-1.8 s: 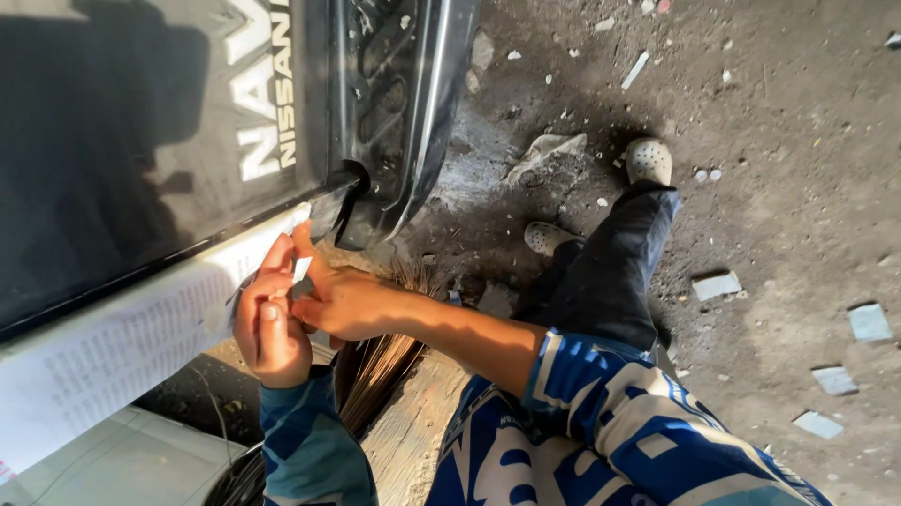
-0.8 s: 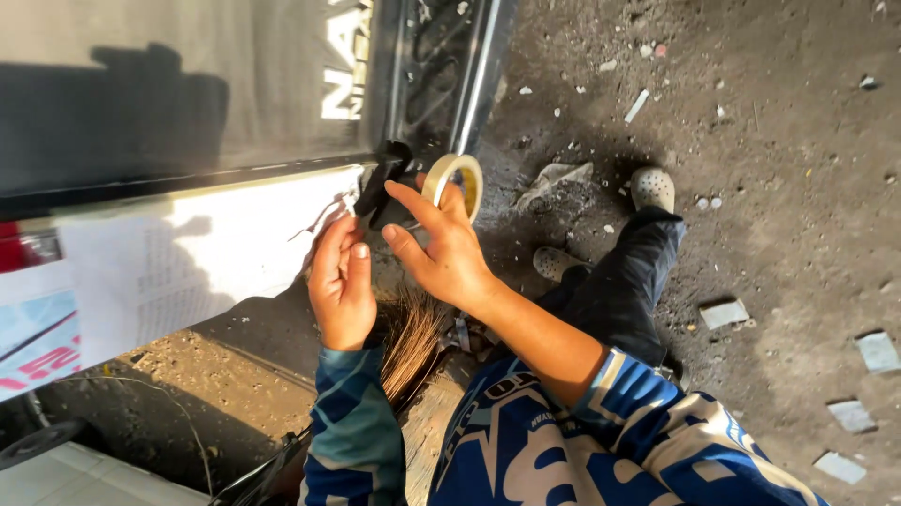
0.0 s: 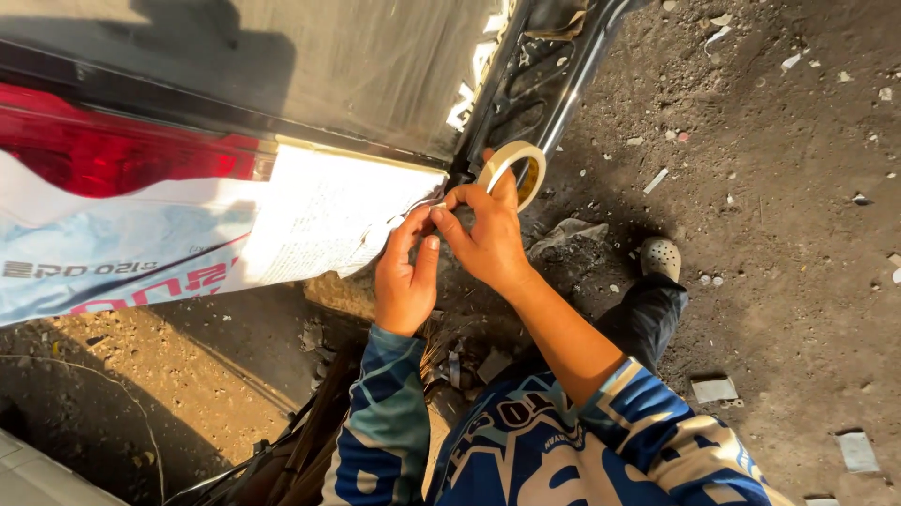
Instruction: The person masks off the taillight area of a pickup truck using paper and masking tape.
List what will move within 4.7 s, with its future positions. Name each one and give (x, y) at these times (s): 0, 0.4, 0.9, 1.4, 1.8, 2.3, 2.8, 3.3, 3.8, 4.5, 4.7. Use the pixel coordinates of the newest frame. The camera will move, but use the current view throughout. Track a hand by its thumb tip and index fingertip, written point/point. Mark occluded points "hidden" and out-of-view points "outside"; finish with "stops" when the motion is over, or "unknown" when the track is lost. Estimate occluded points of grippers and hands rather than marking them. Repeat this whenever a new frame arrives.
roll of masking tape: (512, 177) (520, 179) (504, 178) (485, 230) (401, 241) (265, 314) (300, 319) (297, 277) (325, 294) (287, 325) (308, 320)
left hand: (435, 239)/(426, 209) (446, 262)/(424, 220) (279, 213)/(154, 198) (219, 258)/(106, 232) (232, 236)/(71, 217) (229, 342)/(200, 303) (102, 310)/(71, 316) (140, 336)/(4, 305) (168, 292)/(139, 270) (226, 357)/(164, 315) (271, 341)/(246, 324)
right hand: (439, 213)/(450, 205) (440, 207)/(463, 199) (429, 216)/(461, 187) (480, 236)/(465, 212) (417, 266)/(391, 202) (329, 351)/(272, 265) (330, 353)/(274, 295) (337, 306)/(282, 247) (342, 323)/(312, 260) (337, 325)/(308, 242) (343, 333)/(308, 250)

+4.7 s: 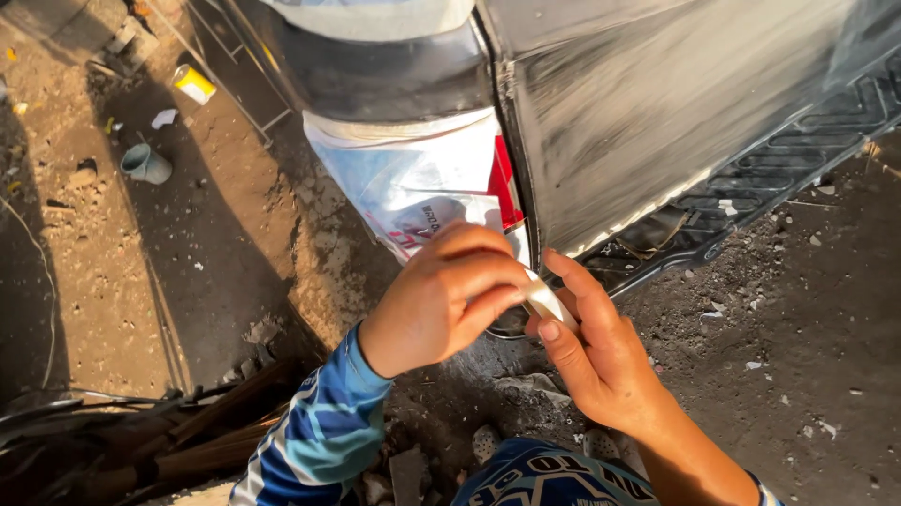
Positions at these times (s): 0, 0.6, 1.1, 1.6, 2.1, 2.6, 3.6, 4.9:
roll of masking tape: (546, 302) (539, 296) (539, 309) (546, 283) (545, 294) (496, 298) hidden (478, 247)
left hand: (521, 300)/(527, 278) (495, 286)/(502, 226) (498, 260)/(499, 236) (477, 254)/(480, 228) (486, 273)/(495, 247) (451, 210)/(458, 188) (443, 158)/(455, 136) (461, 164)/(442, 154)
right hand: (545, 326)/(556, 255) (533, 325)/(549, 258) (533, 333)/(554, 257) (526, 325)/(525, 269) (522, 330)/(507, 264) (500, 341)/(501, 284) (470, 284)/(471, 214) (476, 277)/(476, 198)

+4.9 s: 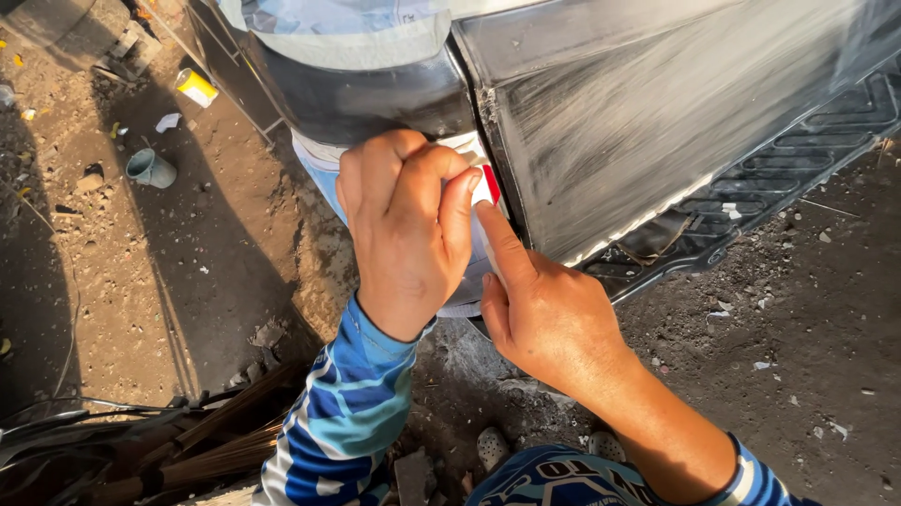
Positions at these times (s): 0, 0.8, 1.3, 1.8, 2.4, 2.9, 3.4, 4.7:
roll of masking tape: (491, 256) (500, 258) (506, 259) (541, 285) (541, 276) (541, 268) (566, 271) (544, 284)
left hand: (477, 172)/(457, 162) (463, 146)/(430, 159) (471, 229)/(471, 180) (487, 203)/(495, 165) (500, 230)/(514, 183) (492, 194)/(510, 131) (496, 237)/(533, 176) (523, 294)/(535, 236)
right hand: (489, 286)/(491, 206) (503, 293)/(486, 216) (515, 288)/(505, 220) (552, 297)/(549, 244) (533, 269)/(520, 224) (521, 280)/(518, 214) (553, 298)/(566, 226) (538, 274)/(555, 271)

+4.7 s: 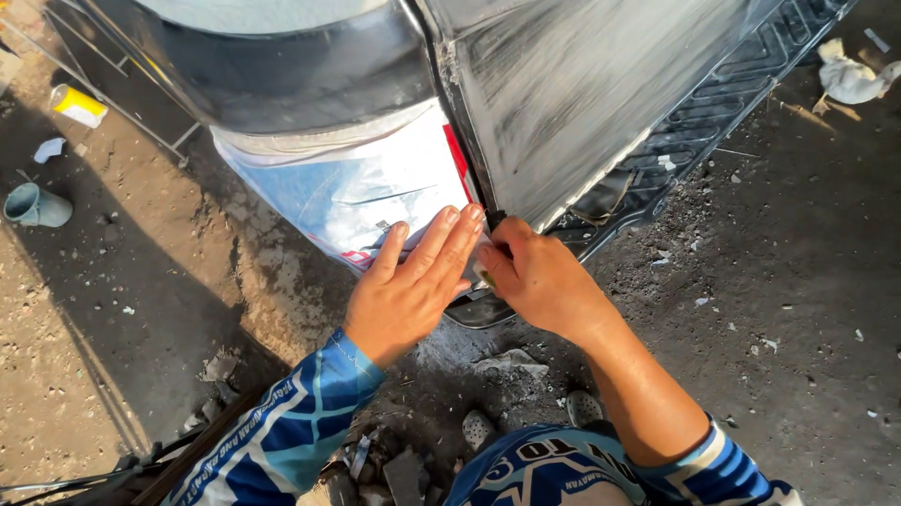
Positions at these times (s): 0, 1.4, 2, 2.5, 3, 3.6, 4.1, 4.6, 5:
roll of masking tape: (489, 267) (526, 310) (502, 285) (455, 273) (388, 236) (381, 239) (376, 243) (354, 236) (358, 238)
left hand: (468, 280)/(473, 218) (475, 288)/(474, 251) (470, 280)/(461, 278) (387, 221)/(373, 224) (303, 111)/(280, 129) (275, 111)/(242, 125) (280, 131)/(235, 118) (210, 100)/(205, 115) (182, 105)/(180, 126)
right hand: (481, 257)/(498, 252) (556, 294)/(527, 267) (494, 300)/(493, 240) (460, 318)/(456, 270) (393, 236)/(364, 169) (358, 210)/(325, 160) (358, 220)/(324, 164) (331, 204)/(296, 152) (320, 202)/(276, 170)

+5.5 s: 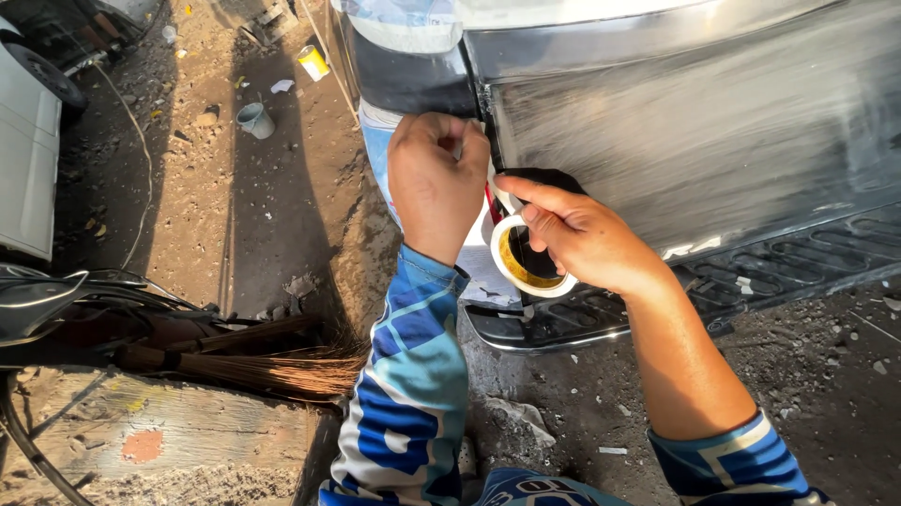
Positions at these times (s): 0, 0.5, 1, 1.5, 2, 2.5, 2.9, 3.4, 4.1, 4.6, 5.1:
roll of masking tape: (534, 256) (543, 251) (541, 249) (543, 250) (545, 250) (547, 251) (538, 285) (537, 284) (544, 277) (546, 271) hidden
left hand: (472, 129)/(464, 137) (488, 115)/(478, 126) (485, 114)/(473, 128) (490, 118)/(479, 133) (453, 115)/(424, 136) (474, 175)/(508, 128) (493, 176)/(518, 130) (493, 181)/(519, 133) (505, 226)/(549, 185) (513, 245)/(548, 203) (519, 249)/(547, 211)
right hand: (537, 221)/(503, 185) (537, 205)/(514, 174) (535, 203)/(510, 174) (514, 221)/(506, 173) (492, 239)/(502, 165) (531, 272)/(551, 205) (543, 271)/(541, 226) (530, 268)/(527, 216) (543, 262)/(545, 226) (543, 245)/(549, 222) (547, 244)/(550, 240)

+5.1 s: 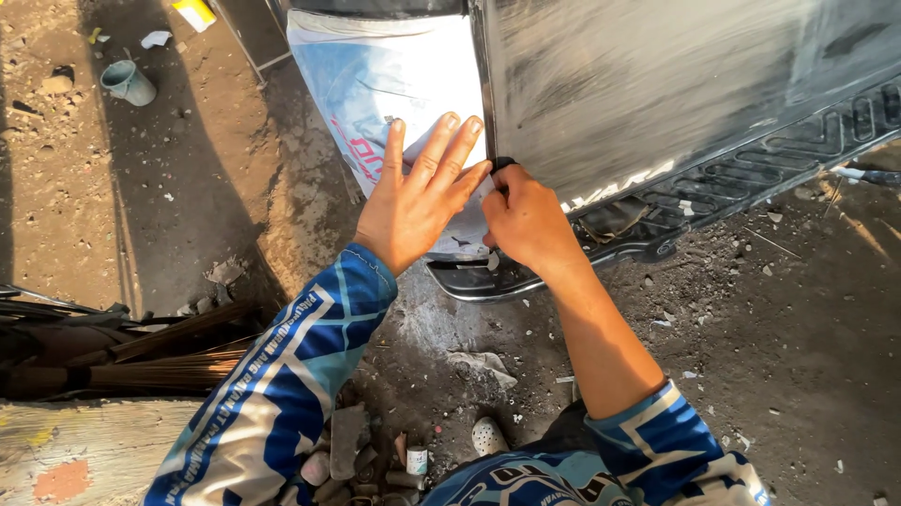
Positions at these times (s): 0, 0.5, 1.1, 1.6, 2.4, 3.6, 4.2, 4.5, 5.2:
roll of masking tape: hidden hidden (520, 339) (524, 344) (531, 323) (551, 335) (532, 343) (547, 338) (562, 337)
small piece of masking tape: hidden hidden hidden hidden hidden (454, 238) (446, 14) (429, 19) (429, 9)
left hand: (458, 201)/(484, 156) (455, 198)/(483, 155) (455, 197)/(480, 128) (463, 128)/(454, 30) (507, 322)/(509, 308) (439, 248)/(443, 237) (436, 28)/outside (421, 33)/outside (429, 18)/outside
right hand: (488, 192)/(490, 188) (474, 218)/(481, 214) (513, 338)/(509, 327) (514, 346)/(511, 339) (521, 337)/(523, 278) (583, 303)/(582, 286) (535, 326)/(528, 288) (550, 321)/(542, 286) (562, 318)/(550, 289)

